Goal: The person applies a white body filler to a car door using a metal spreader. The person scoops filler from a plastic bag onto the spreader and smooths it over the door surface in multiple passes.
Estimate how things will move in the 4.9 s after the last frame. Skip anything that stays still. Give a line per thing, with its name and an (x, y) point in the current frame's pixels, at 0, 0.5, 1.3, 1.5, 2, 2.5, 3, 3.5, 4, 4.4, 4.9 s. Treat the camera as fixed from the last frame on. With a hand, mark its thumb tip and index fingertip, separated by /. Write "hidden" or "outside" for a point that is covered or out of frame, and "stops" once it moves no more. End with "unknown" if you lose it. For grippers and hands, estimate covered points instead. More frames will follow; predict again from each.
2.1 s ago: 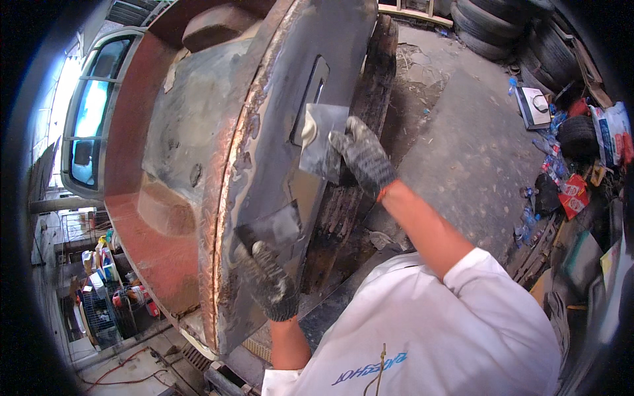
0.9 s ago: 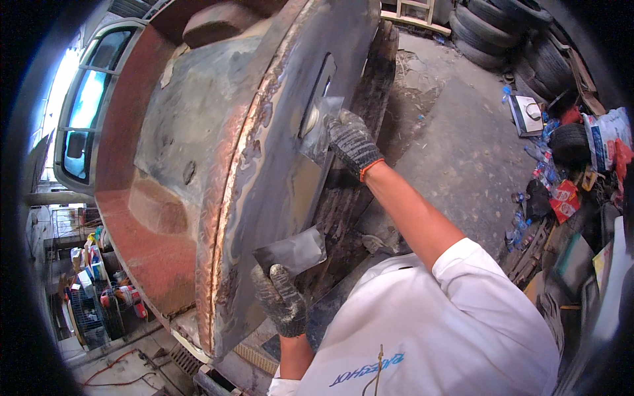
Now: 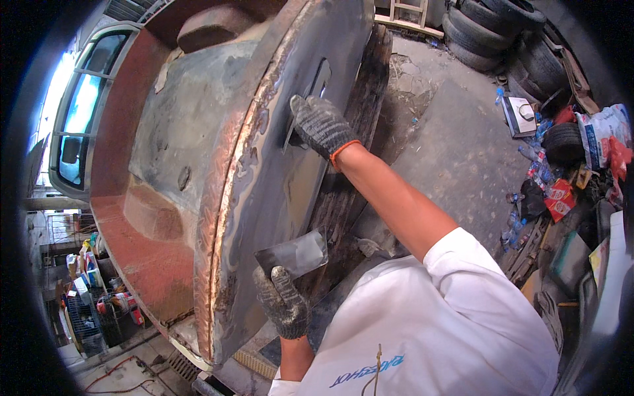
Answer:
small shiny metal spreader: (296, 124) (315, 112) (317, 97) (287, 97) (285, 89) (383, 78) (370, 202) (378, 196) (414, 177) (382, 170) (400, 268)
small dark metal spreader: (292, 256) (292, 256) (296, 255) (299, 253) (299, 253) (345, 241) (364, 320) (388, 299) (410, 278) (414, 303) (419, 348)
long flexible steel blade: (340, 185) (340, 185) (340, 185) (340, 185) (340, 185) (340, 185) (340, 185) (340, 185) (384, 215) (372, 305) (390, 320)
left hand: (279, 270)/(261, 260) (278, 272)/(259, 261) (282, 271)/(261, 262) (283, 267)/(268, 257) (282, 267)/(276, 260) (328, 239)/(318, 224) (335, 311)/(336, 310) (361, 314)/(367, 312) (378, 255)/(392, 259) (367, 312)/(379, 314) (377, 336)/(375, 331)
right hand: (294, 98)/(303, 108) (321, 92)/(326, 92) (326, 86)/(326, 84) (292, 78)/(292, 80) (292, 75)/(288, 70) (389, 68)/(386, 69) (371, 191)/(369, 196) (378, 187)/(378, 190) (409, 169)/(413, 171) (393, 165)/(384, 165) (424, 242)/(402, 255)

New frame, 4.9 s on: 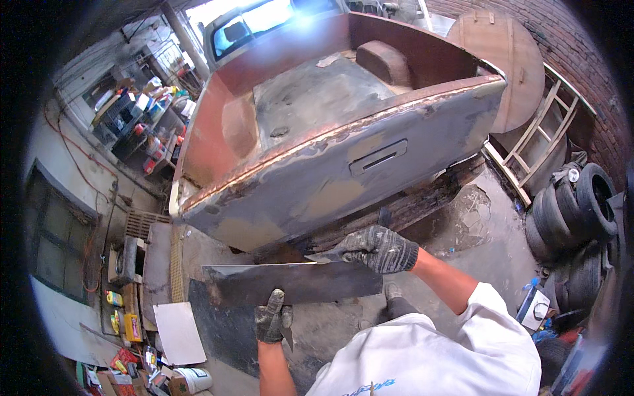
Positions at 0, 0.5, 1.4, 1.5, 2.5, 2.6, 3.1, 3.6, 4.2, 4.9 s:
small shiny metal spreader: (329, 254) (442, 200) (403, 189) (401, 185) (393, 164) (394, 160) (399, 188) (384, 180) (381, 164) (413, 170)
small dark metal spreader: (286, 332) (338, 277) (347, 232) (348, 230) (340, 201) (338, 200) (349, 230) (335, 218) (328, 203) (342, 214)
long flexible steel blade: (294, 283) (346, 200) (361, 172) (361, 171) (358, 152) (359, 149) (363, 170) (352, 169) (348, 150) (365, 142)
left hand: (277, 291)/(279, 289) (309, 228)/(320, 227) (336, 191)/(345, 193) (336, 188)/(344, 189) (327, 158)/(333, 163) (326, 157)/(332, 161) (335, 192)/(343, 194) (321, 184)/(329, 181) (311, 162)/(319, 157) (329, 165)/(339, 170)
right hand: (354, 258)/(337, 249) (439, 184)/(427, 186) (396, 166)/(393, 174) (396, 162)/(394, 170) (388, 146)/(389, 141) (388, 140)/(387, 138) (393, 177)/(397, 168) (383, 167)/(385, 153) (380, 152)/(384, 135) (405, 154)/(406, 138)

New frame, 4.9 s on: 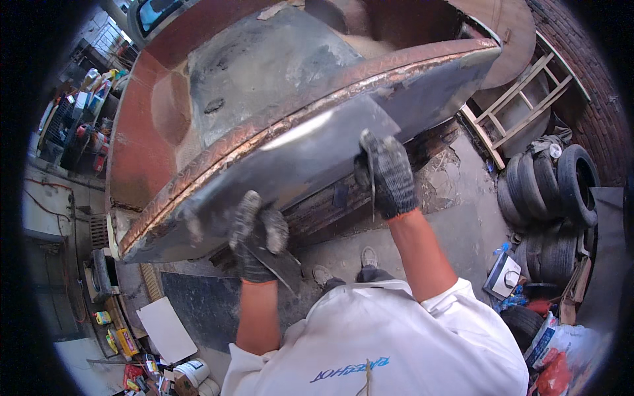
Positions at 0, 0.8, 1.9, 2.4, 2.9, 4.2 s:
small shiny metal spreader: (369, 183) (344, 179) (337, 152) (355, 145) (353, 186) (346, 159)
small dark metal spreader: (274, 265) (283, 246) (253, 231) (253, 248) (281, 255) (254, 240)
long flexible steel blade: (292, 163) (298, 180) (286, 147) (290, 134) (300, 182) (290, 154)
left hand: (249, 196)/(263, 202) (262, 199)/(271, 206) (223, 177)/(238, 158) (230, 177)/(246, 173) (265, 202)/(273, 215) (229, 181)/(241, 168)
right hand: (358, 159)/(359, 134) (344, 158)/(343, 146) (339, 131)/(340, 109) (346, 120)/(353, 93) (346, 167)/(348, 158) (341, 131)/(348, 124)

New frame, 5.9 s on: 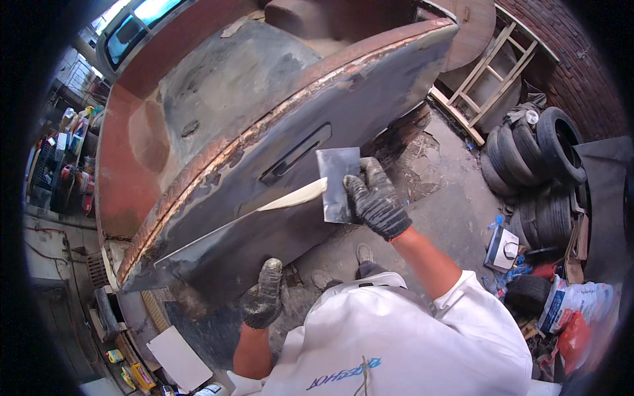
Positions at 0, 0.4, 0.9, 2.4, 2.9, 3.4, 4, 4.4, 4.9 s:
small shiny metal spreader: (340, 184) (295, 199) (373, 167) (348, 270) (235, 336) (177, 327) (209, 319) (286, 318) (393, 286)
small dark metal spreader: hidden (311, 296) hidden hidden outside outside (214, 382) (216, 365) (334, 352)
long flexible steel blade: (253, 247) (266, 252) (244, 232) (223, 376) (212, 394) (179, 384) (142, 340) (164, 333) (266, 301)
left hand: (269, 264)/(269, 262) (301, 270)/(306, 253) (249, 257)/(253, 262) (239, 383)/(241, 387) outside (189, 392)/(185, 392) (158, 350)/(158, 349) (197, 350)/(198, 350) (316, 323)/(320, 324)
right hand: (352, 176)/(357, 167) (312, 186)/(317, 170) (382, 162)/(380, 160) (350, 263)/(340, 256) (235, 335)/(231, 326) (174, 323)/(177, 321) (213, 323)/(212, 316) (294, 322)/(293, 310) (403, 287)/(399, 279)

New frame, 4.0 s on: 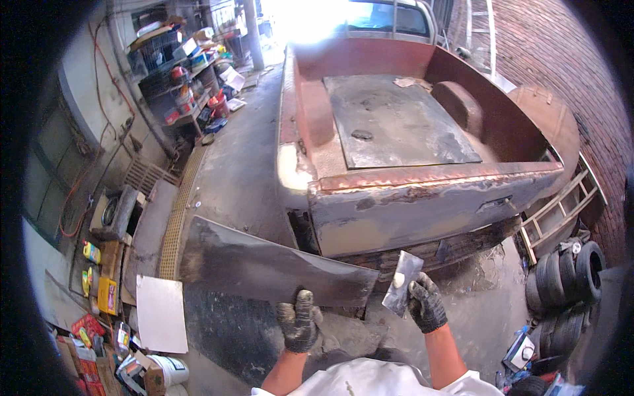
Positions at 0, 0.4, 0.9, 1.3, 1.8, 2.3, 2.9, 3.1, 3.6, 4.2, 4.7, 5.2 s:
small shiny metal spreader: (402, 283) (467, 300) (523, 294) (536, 260) (560, 252) (567, 230) (554, 155) (552, 152) (552, 138) (558, 149) (553, 157) (555, 155)
small dark metal spreader: (365, 358) (424, 322) (508, 320) (522, 285) hidden hidden (557, 220) (555, 219) (566, 224) (577, 230) hidden hidden
long flexible steel blade: (277, 269) (390, 267) (500, 264) (524, 239) (547, 209) (553, 191) (546, 188) (544, 190) (545, 206) (570, 216) (567, 233) (566, 232)
left hand: (304, 292)/(300, 292) (418, 298)/(414, 301) (510, 291)/(507, 296) (521, 274)/(530, 264) (547, 223)/(541, 225) (556, 201)/(553, 203) (555, 199)/(546, 198) (551, 203)/(548, 195) (551, 217)/(548, 214) (577, 225)/(576, 224) (578, 237)/(574, 243) (576, 237)/(574, 243)
right hand: (413, 286)/(411, 280) (475, 302)/(474, 295) (528, 296)/(526, 292) (542, 262)/(539, 258) (560, 257)/(562, 253) (570, 232)/(569, 228) (556, 151)/(554, 153) (553, 146)/(551, 148) (554, 137)/(549, 135) (558, 148)/(559, 144) (554, 159)/(555, 156) (556, 155)/(556, 154)

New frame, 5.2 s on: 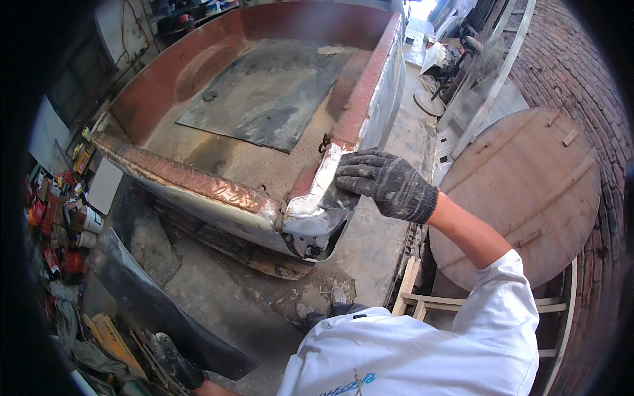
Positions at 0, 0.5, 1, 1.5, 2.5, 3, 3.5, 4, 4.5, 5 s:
small shiny metal spreader: (340, 184) (347, 179) (330, 191) (318, 212) (315, 214) (336, 174) (351, 184) (373, 200) (354, 216) (352, 220)
long flexible steel blade: (163, 310) (166, 311) (170, 310) (170, 302) (172, 297) (178, 303) (185, 318) (273, 314) (309, 321) (306, 298)
left hand: (161, 339)/(150, 331) (165, 344)/(153, 334) (165, 344)/(157, 336) (164, 329)/(150, 323) (166, 324)/(156, 316) (171, 332)/(158, 324) (172, 325)/(162, 313) (262, 274)/(273, 265) (313, 280)/(336, 281) (293, 285)/(317, 275)
right hand: (365, 191)/(341, 182) (373, 182)/(347, 172) (359, 201)/(331, 188) (338, 225)/(323, 204) (339, 232)/(314, 214) (366, 189)/(340, 172) (374, 198)/(350, 183) (381, 222)/(380, 198) (362, 252)/(353, 228) (362, 246)/(348, 227)

